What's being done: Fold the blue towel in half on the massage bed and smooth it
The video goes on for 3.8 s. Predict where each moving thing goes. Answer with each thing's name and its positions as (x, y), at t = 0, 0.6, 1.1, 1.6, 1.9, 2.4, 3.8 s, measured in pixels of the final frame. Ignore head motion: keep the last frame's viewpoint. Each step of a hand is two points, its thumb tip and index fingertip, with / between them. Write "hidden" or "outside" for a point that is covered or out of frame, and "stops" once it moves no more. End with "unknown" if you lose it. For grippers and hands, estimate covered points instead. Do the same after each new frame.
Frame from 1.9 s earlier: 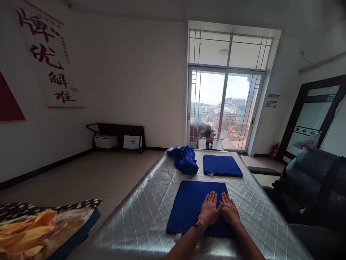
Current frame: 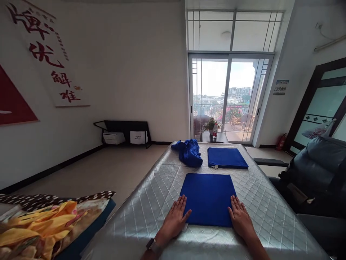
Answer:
blue towel: (209, 198) (208, 200) (207, 197) (207, 192) (217, 199) (233, 193) (227, 156)
left hand: (191, 211)/(188, 198) (175, 225)/(180, 225) (180, 229)/(180, 222) (176, 213)/(181, 214) (175, 201)/(180, 197) (194, 170)/(198, 169) (211, 164)/(212, 164)
right hand: (230, 209)/(230, 198) (243, 229)/(238, 229) (241, 214)/(237, 214) (240, 199)/(236, 198) (257, 194)/(253, 188) (275, 174)/(269, 170) (245, 165)/(245, 165)

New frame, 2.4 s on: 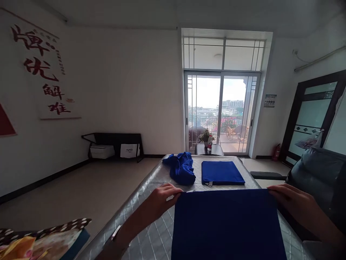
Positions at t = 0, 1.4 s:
blue towel: (226, 224) (222, 171)
left hand: (179, 194)/(184, 193) (205, 181)/(206, 181)
right hand: (272, 196)/(266, 190) (242, 181)/(241, 180)

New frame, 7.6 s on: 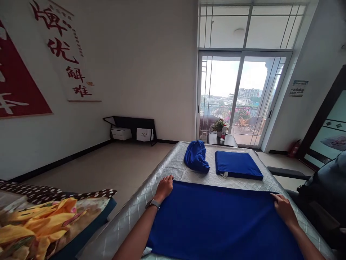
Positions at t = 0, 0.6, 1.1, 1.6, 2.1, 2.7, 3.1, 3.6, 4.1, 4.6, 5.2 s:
blue towel: (221, 220) (218, 213) (222, 216) stops
left hand: (171, 181)/(173, 180) (173, 179)/(177, 175) (180, 191)/(180, 182) (179, 187)/(178, 180) (179, 186)/(179, 180) (179, 187)/(179, 180) (179, 186)/(179, 179) (186, 181)/(186, 174) (221, 195)/(221, 187) (190, 188)/(193, 182) (176, 187)/(177, 179)
right hand: (276, 201)/(269, 196) (266, 197)/(264, 191) (251, 200)/(249, 193) (270, 202)/(271, 195) (201, 189)/(202, 180) (221, 194)/(222, 186) (267, 201)/(265, 193) (256, 196)/(254, 187) (224, 195)/(222, 187) (252, 199)/(252, 191) (269, 202)/(271, 195)

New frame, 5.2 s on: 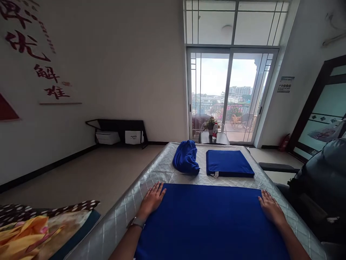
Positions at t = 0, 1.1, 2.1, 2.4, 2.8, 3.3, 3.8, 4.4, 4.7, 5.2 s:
left hand: (163, 192)/(164, 184) (160, 191)/(161, 182) (209, 196)/(209, 186) (178, 192)/(179, 184) (161, 191)/(160, 184) (192, 189)/(191, 183) (209, 196)/(208, 187) (161, 191)/(161, 184) (182, 195)/(182, 185) (182, 220)/(184, 205)
right hand: (261, 200)/(262, 192) (205, 195)/(207, 186) (208, 196)/(208, 186) (238, 199)/(239, 189) (259, 200)/(261, 192) (225, 196)/(224, 185) (211, 197)/(211, 187) (252, 203)/(255, 198) (233, 203)/(233, 193) (233, 222)/(233, 208)

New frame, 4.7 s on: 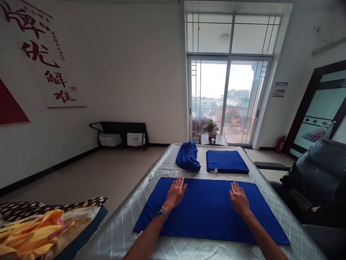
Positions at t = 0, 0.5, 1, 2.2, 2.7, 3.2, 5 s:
left hand: (186, 187)/(185, 179) (187, 206)/(188, 195) (161, 213)/(160, 201) (180, 205)/(176, 194) (181, 203)/(179, 193) (161, 203)/(159, 193) unknown
right hand: (229, 193)/(230, 185) (229, 207)/(229, 197) (251, 212)/(251, 203) (241, 211)/(240, 200) (226, 205)/(229, 195) (252, 202)/(251, 194) (250, 190)/(251, 184)

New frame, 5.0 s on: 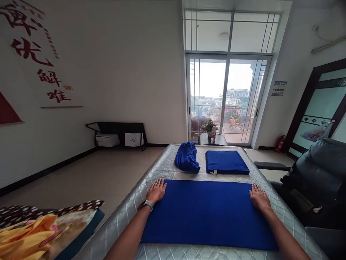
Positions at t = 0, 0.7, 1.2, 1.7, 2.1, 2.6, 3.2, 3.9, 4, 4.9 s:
right hand: (251, 192)/(252, 186) (210, 193)/(208, 184) (240, 193)/(240, 185) (252, 193)/(252, 187) (251, 192)/(251, 186) (209, 190)/(207, 182) (216, 190)/(216, 183) (253, 191)/(254, 186) (251, 190)/(253, 184) (213, 196)/(214, 187)

